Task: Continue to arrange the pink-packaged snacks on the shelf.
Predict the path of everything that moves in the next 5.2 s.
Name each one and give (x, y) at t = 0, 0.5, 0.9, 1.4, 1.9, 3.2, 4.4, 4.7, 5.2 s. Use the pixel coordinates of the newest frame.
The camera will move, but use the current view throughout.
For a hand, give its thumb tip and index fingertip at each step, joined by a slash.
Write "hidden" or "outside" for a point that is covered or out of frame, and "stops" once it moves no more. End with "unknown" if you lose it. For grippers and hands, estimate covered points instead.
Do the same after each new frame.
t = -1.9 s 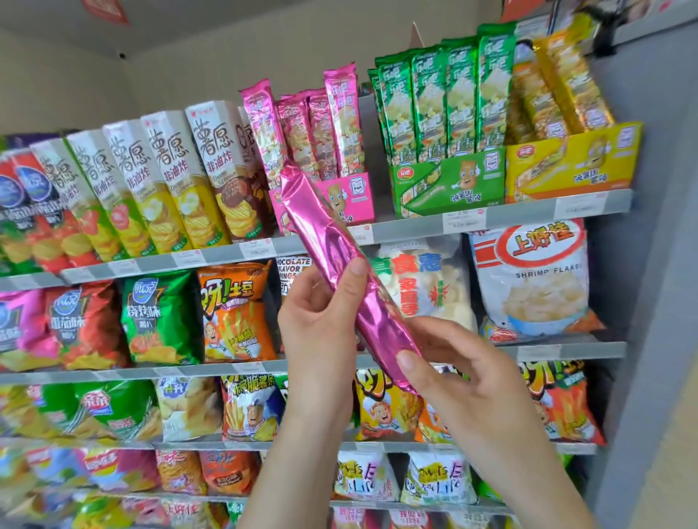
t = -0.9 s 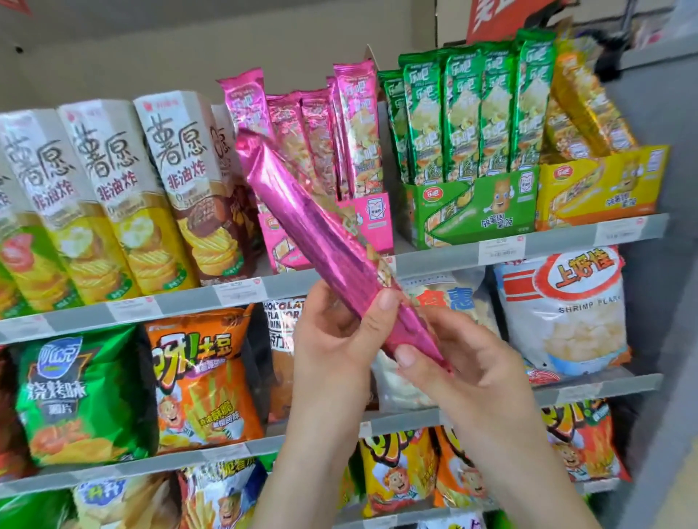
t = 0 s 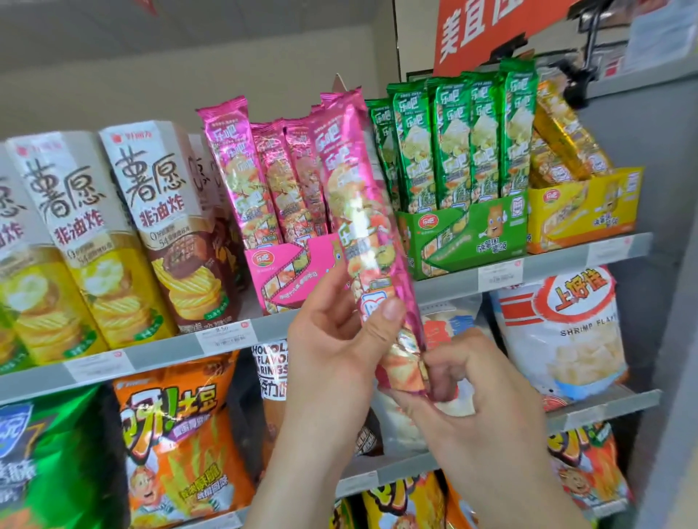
pink foil snack packet: (371, 245) (348, 281) (321, 269) (309, 75) (299, 99) (323, 184) (327, 175) stops
pink foil snack packet: hidden hidden hidden hidden hidden hidden (305, 138) (268, 20) outside
left hand: (410, 308)/(376, 256) (343, 214)/(331, 184) (340, 130)/(295, 130) outside (278, 144)/(246, 132) (294, 146)/(254, 134) (309, 75)/(291, 100) outside outside
right hand: (383, 395)/(423, 369) (383, 379)/(383, 328) (333, 300)/(331, 224) (292, 67)/outside (253, 61)/outside (297, 124)/(302, 112) (301, 130)/(298, 92) (295, 123)/(290, 73) (332, 37)/outside

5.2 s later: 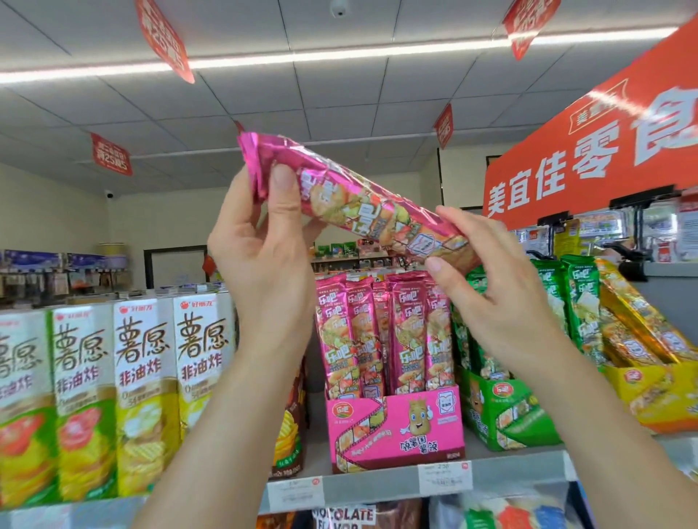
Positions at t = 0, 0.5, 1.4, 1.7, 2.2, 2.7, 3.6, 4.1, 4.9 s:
pink foil snack packet: (360, 207) (502, 414) outside outside outside outside outside outside (529, 328)
left hand: (284, 172)/(296, 162) (381, 287)/(387, 295) outside outside/(585, 521) outside outside outside outside (524, 405)/(505, 354)
right hand: (433, 257)/(438, 206) outside/(562, 429) unknown

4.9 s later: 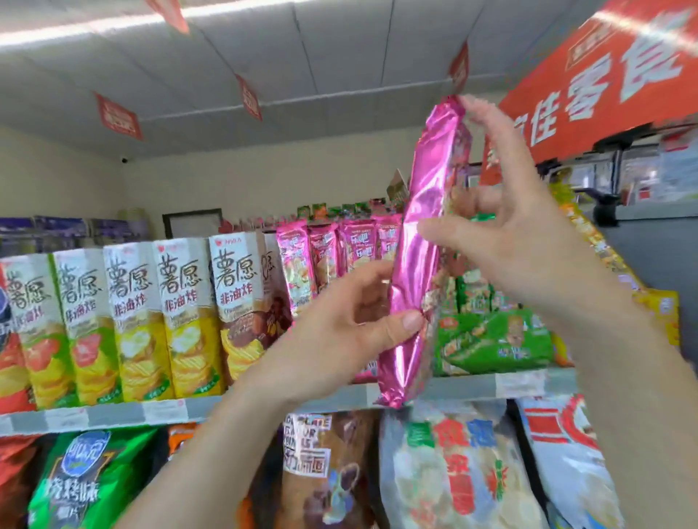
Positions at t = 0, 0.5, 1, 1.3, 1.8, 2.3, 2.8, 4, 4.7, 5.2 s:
pink foil snack packet: (423, 251) (375, 63) (356, 207) (338, 260) hidden hidden hidden hidden hidden hidden
pink foil snack packet: hidden hidden hidden hidden hidden hidden hidden (323, 122) (426, 383) (444, 463)
left hand: (415, 315)/(419, 279) (324, 212)/(333, 192) (360, 250)/(325, 249) (355, 251)/(323, 247) (340, 237)/(344, 225) (346, 239)/(341, 234) (351, 239)/(344, 233) (251, 74)/(263, 66) (349, 256)/(353, 246) (427, 371)/(370, 307)
right hand: (415, 225)/(454, 100) (359, 41)/outside (335, 182)/(351, 158) (317, 223)/(338, 214) (325, 239)/(342, 227) (352, 217)/(343, 223) (337, 222)/(337, 225) (352, 178)/(362, 141) (469, 457)/(431, 378) (485, 505)/(442, 443)

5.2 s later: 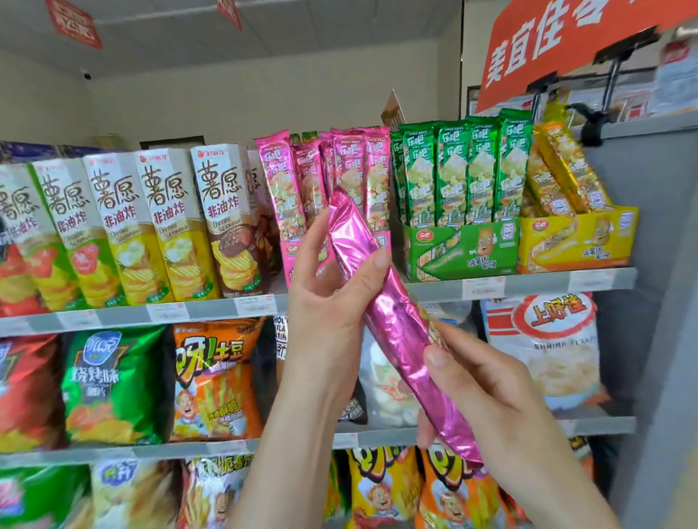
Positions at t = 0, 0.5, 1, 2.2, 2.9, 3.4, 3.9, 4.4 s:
pink foil snack packet: (401, 327) (321, 291) (322, 243) (315, 219) (346, 203) (411, 209) (388, 219) (363, 111)
left hand: (393, 259)/(345, 206) (311, 243)/(305, 226) (346, 263)/(343, 255) (322, 237)/(322, 229) (376, 270)/(366, 263) (382, 288)/(373, 236) (360, 272)/(353, 230) (324, 180)/(347, 175)
right hand: (428, 349)/(401, 314) (343, 327)/(342, 286) (330, 299)/(343, 270) (327, 308)/(328, 272) (362, 316)/(369, 282) (387, 258)/(407, 227) (377, 229)/(398, 196) (358, 87)/outside

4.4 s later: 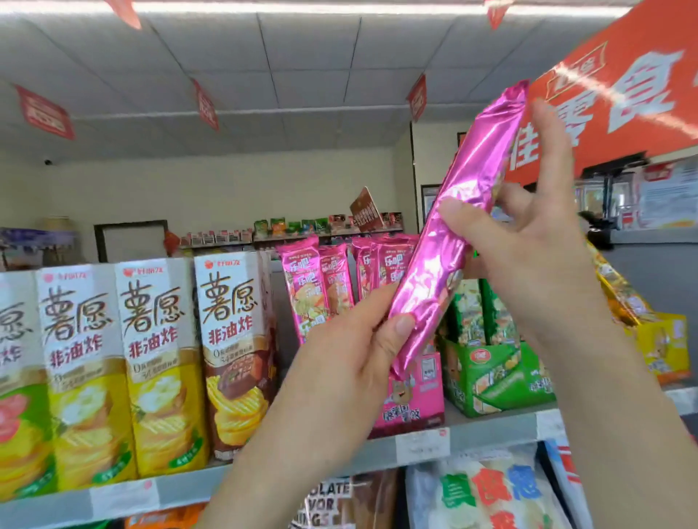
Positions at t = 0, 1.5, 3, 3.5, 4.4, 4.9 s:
pink foil snack packet: (456, 229) (361, 191) hidden hidden hidden hidden
pink foil snack packet: hidden hidden hidden hidden (410, 205) (499, 343)
pink cardboard snack display box: (406, 398) (406, 398) (379, 396) stops
left hand: (411, 313)/(430, 302) (342, 253)/(334, 263) (349, 266)/(343, 251) (355, 257)/(318, 254) (427, 57)/(417, 75) (506, 246)/(455, 188)
right hand: (445, 201)/(526, 101) (343, 158)/(355, 113) (335, 265)/(342, 244) (355, 264)/(361, 229) (382, 283)/(417, 213) (568, 370)/(520, 299)

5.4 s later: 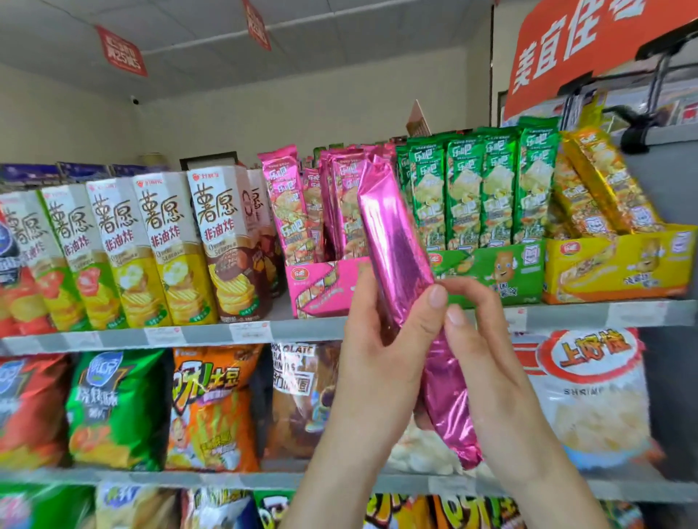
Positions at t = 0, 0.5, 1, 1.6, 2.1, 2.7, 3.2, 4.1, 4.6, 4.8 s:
pink foil snack packet: (417, 311) (373, 340) (336, 290) (375, 273) (368, 283) (360, 251) (355, 216) (308, 82) (320, 192) (322, 207)
left hand: (447, 287)/(433, 274) (380, 310)/(390, 310) (371, 351)/(365, 312) (331, 366)/(336, 320) (339, 378)/(323, 332) (346, 339)/(339, 280) (354, 306)/(317, 296) (301, 193)/(306, 164) (317, 171)/(293, 178) (319, 185)/(302, 187)
right hand: (441, 284)/(429, 265) (404, 399)/(397, 368) (371, 355)/(370, 347) (358, 303)/(360, 282) (374, 296)/(367, 276) (341, 263)/(345, 248) (373, 124)/(370, 107) outside (281, 124)/(296, 114) (303, 134)/(309, 159)

